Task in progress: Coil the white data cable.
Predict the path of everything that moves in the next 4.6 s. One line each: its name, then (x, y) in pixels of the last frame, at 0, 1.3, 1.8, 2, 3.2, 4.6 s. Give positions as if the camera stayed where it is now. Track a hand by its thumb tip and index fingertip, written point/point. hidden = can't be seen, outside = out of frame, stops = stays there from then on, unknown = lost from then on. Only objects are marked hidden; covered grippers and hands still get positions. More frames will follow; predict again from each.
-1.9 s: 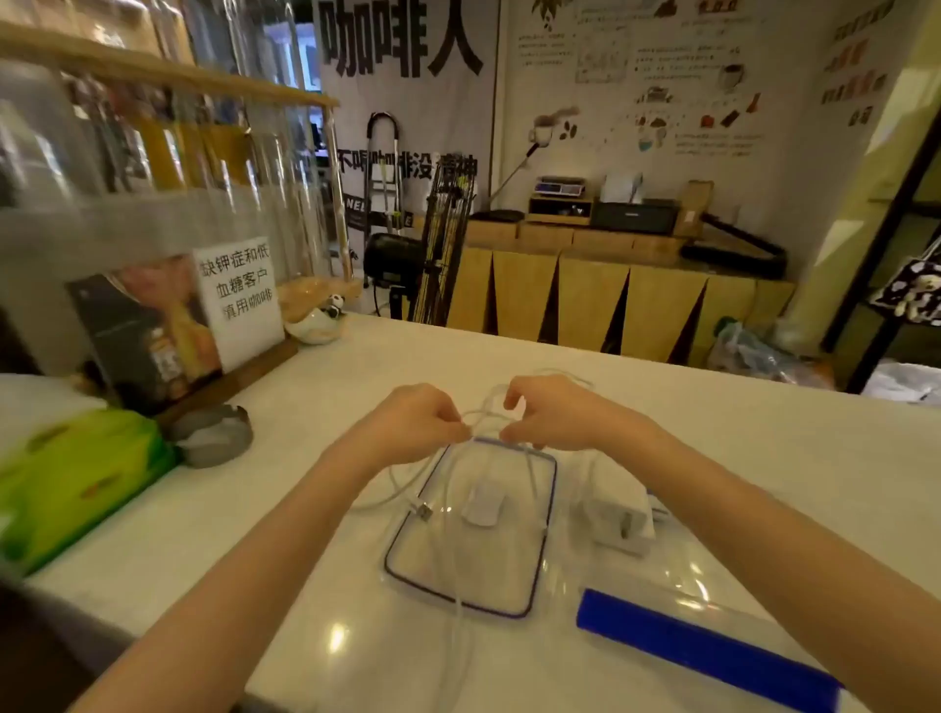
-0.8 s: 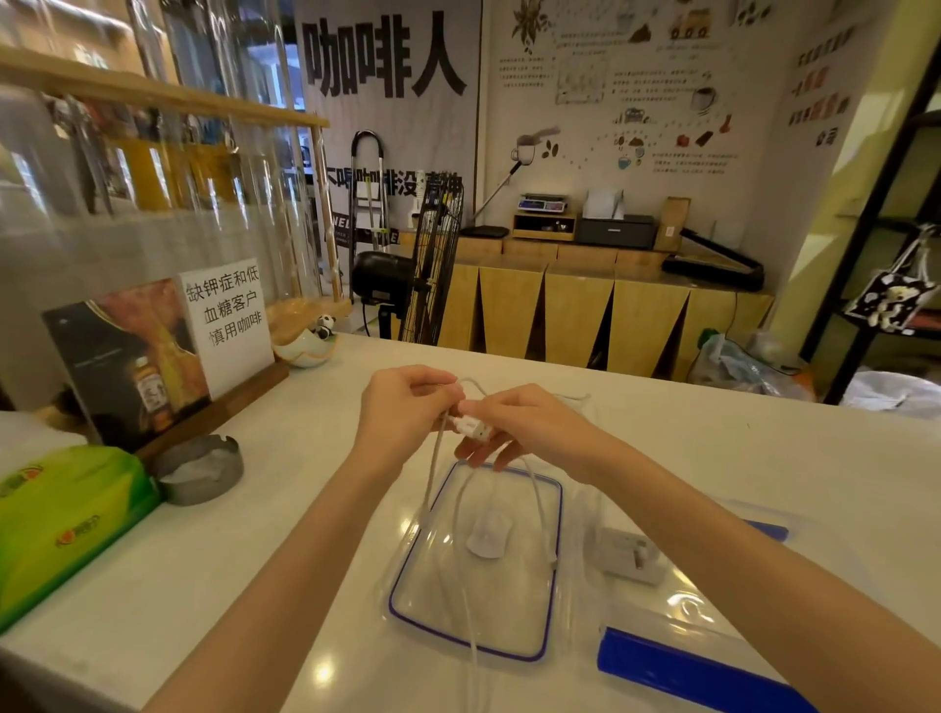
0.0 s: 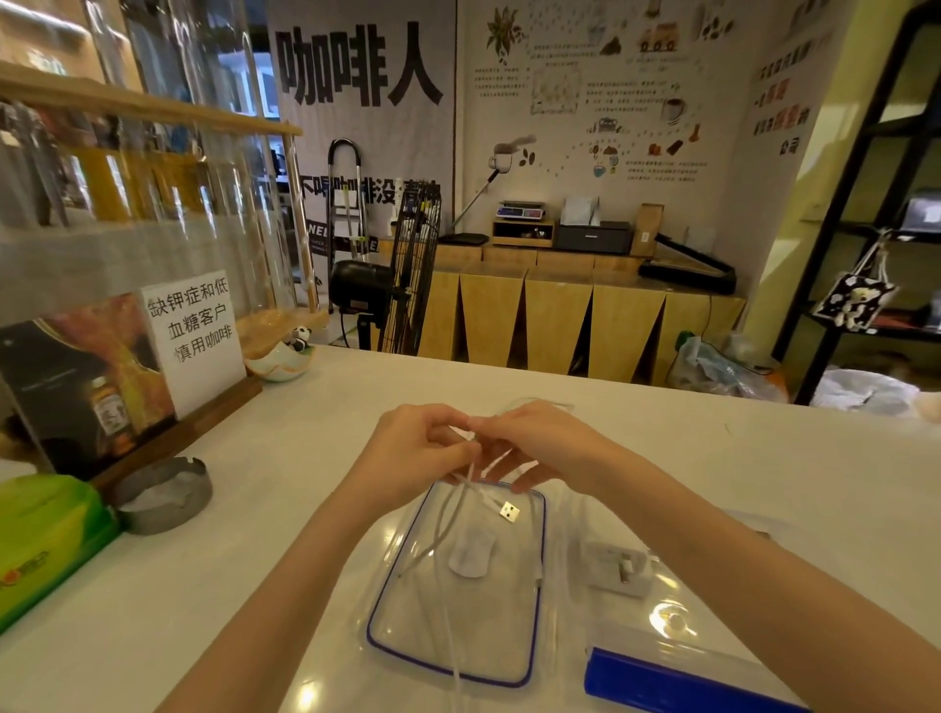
white data cable: (465, 485) (507, 385) (476, 417) (478, 407) (463, 402) (474, 384)
left hand: (476, 443)/(486, 425) (553, 321)/(596, 352) (483, 263)/(530, 270) (508, 319)/(536, 331) (419, 279)/(467, 280) (437, 273)/(473, 281)
right hand: (463, 421)/(464, 452) (527, 311)/(507, 311) (473, 453)/(458, 446) (479, 411)/(473, 424) (471, 425)/(460, 405) (486, 412)/(473, 400)

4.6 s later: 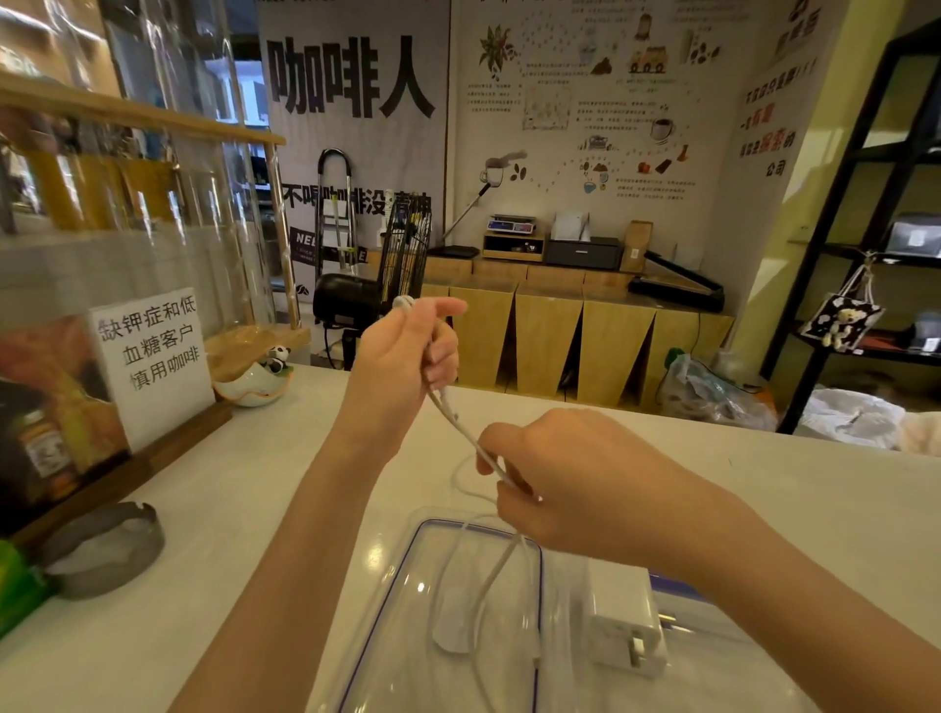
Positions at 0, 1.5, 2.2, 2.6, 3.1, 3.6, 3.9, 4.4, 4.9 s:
white data cable: (465, 434) (461, 336) (443, 409) (481, 406) (468, 359) (516, 417) (559, 473) (635, 488) (674, 455)
right hand: (479, 471)/(463, 453) (530, 341)/(518, 369) (450, 449)/(420, 447) (503, 378)/(488, 371) (486, 422)/(471, 446) (528, 495)/(547, 491) (555, 473)/(552, 462) (621, 423)/(611, 412) (692, 368)/(674, 378)

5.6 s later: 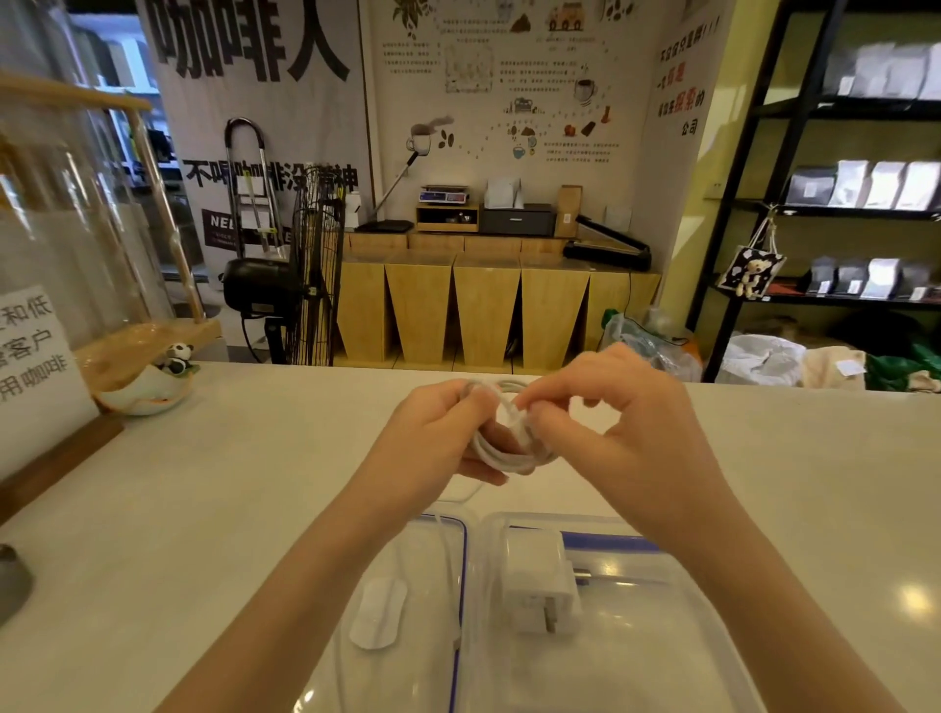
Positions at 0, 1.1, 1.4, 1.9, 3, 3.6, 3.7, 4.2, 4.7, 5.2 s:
white data cable: (507, 429) (522, 450) (522, 428) (530, 456) (694, 590) (691, 558) (686, 533) (685, 457) (651, 439) (679, 471)
left hand: (494, 388)/(524, 415) (507, 393)/(539, 437) (511, 385)/(538, 424) (514, 405)/(522, 465) (657, 540)/(668, 548) (635, 513)/(666, 501) (628, 497)/(648, 490) (616, 454)/(657, 408) (591, 434)/(645, 415) (641, 420)/(662, 439)
right hand: (518, 397)/(501, 409) (504, 426)/(498, 399) (514, 400)/(521, 331) (545, 367)/(536, 442) (678, 543)/(675, 576) (666, 499)/(654, 531) (661, 474)/(650, 510) (652, 379)/(639, 428) (649, 374)/(618, 408) (691, 368)/(644, 443)

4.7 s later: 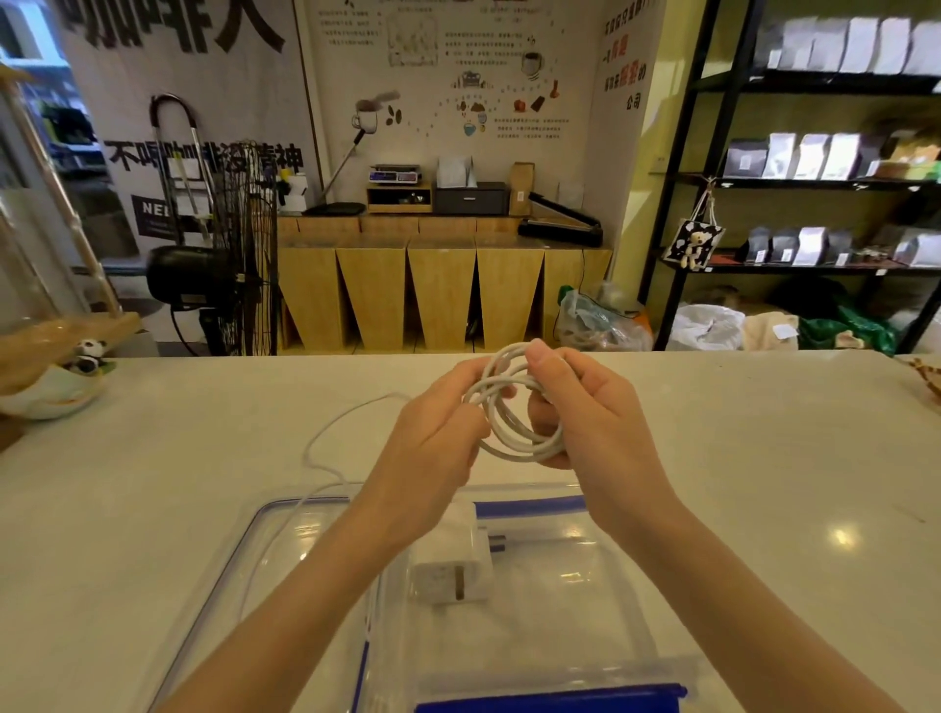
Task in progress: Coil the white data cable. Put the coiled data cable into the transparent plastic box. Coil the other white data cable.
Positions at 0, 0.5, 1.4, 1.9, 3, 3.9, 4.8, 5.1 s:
white data cable: (518, 404) (527, 433) (558, 544) (591, 555) (608, 570) (559, 571) stops
white data cable: (326, 470) (326, 470) (326, 470) (326, 470) (326, 470) (303, 503) (329, 346) (288, 364)
left hand: (487, 405)/(528, 382) (513, 387)/(537, 404) (553, 497)/(546, 504) (566, 523)/(550, 536) (598, 582)/(586, 568) (292, 527)/(278, 495) (323, 371)/(367, 331) (249, 312)/(288, 319)
right hand: (530, 342)/(501, 377) (556, 333)/(522, 410) (547, 508)/(552, 513) (597, 509)/(593, 496) (595, 490)/(581, 481) (317, 507)/(325, 466) (321, 306)/(276, 313) (279, 410)/(269, 423)

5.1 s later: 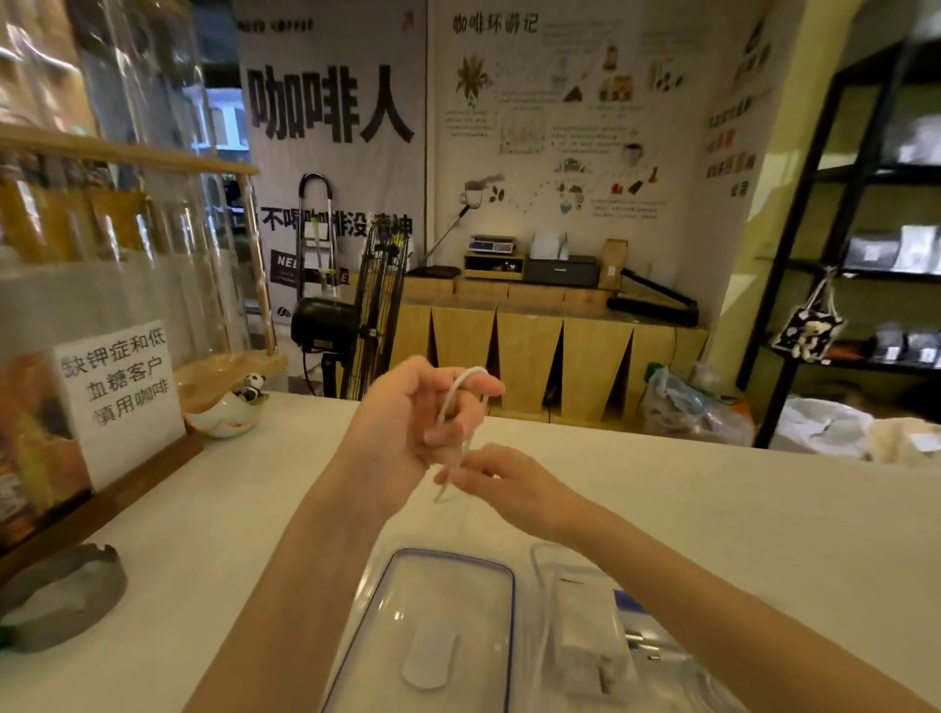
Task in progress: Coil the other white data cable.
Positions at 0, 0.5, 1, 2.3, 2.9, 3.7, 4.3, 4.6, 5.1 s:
white data cable: (459, 426) (425, 466) (465, 447) (490, 446) (457, 407) (394, 363) (428, 416) (463, 414) (446, 391)
left hand: (463, 384)/(501, 396) (408, 355)/(440, 353) (448, 382)/(468, 452) (470, 430)/(456, 492) (429, 391)/(417, 447) (330, 301)/(364, 289) (434, 382)/(461, 383) (464, 362)/(484, 465) (419, 332)/(479, 339)
right hand: (446, 466)/(430, 476) (406, 506)/(389, 490) (454, 396)/(438, 381) (469, 481)/(447, 497) (455, 414)/(422, 426) (386, 536)/(369, 568) (398, 472)/(393, 491) (512, 345)/(485, 376) (452, 454)/(422, 443)

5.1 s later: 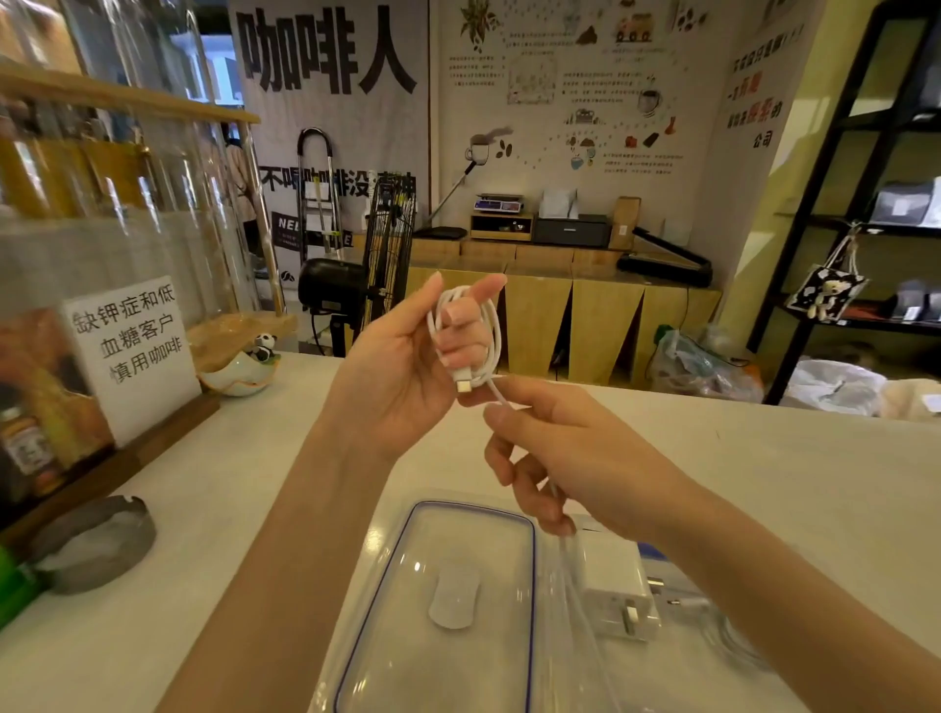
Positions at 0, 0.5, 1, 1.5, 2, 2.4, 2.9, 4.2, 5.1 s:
white data cable: (469, 341) (465, 425) (475, 350) (450, 368) (514, 403) (517, 420) (584, 391) (594, 386) (624, 443)
left hand: (444, 276)/(509, 281) (498, 365)/(522, 416) (467, 280)/(485, 307) (458, 315)/(492, 338) (529, 321)/(525, 429) (545, 347)/(528, 412) (589, 353)/(604, 378) (577, 360)/(586, 402) (611, 410)/(608, 463)
right hand: (480, 403)/(448, 392) (500, 460)/(472, 486) (530, 351)/(505, 378) (477, 446)/(456, 442) (543, 361)/(524, 368) (556, 379)/(511, 410) (606, 348)/(587, 380) (607, 361)/(612, 309) (719, 434)/(683, 460)

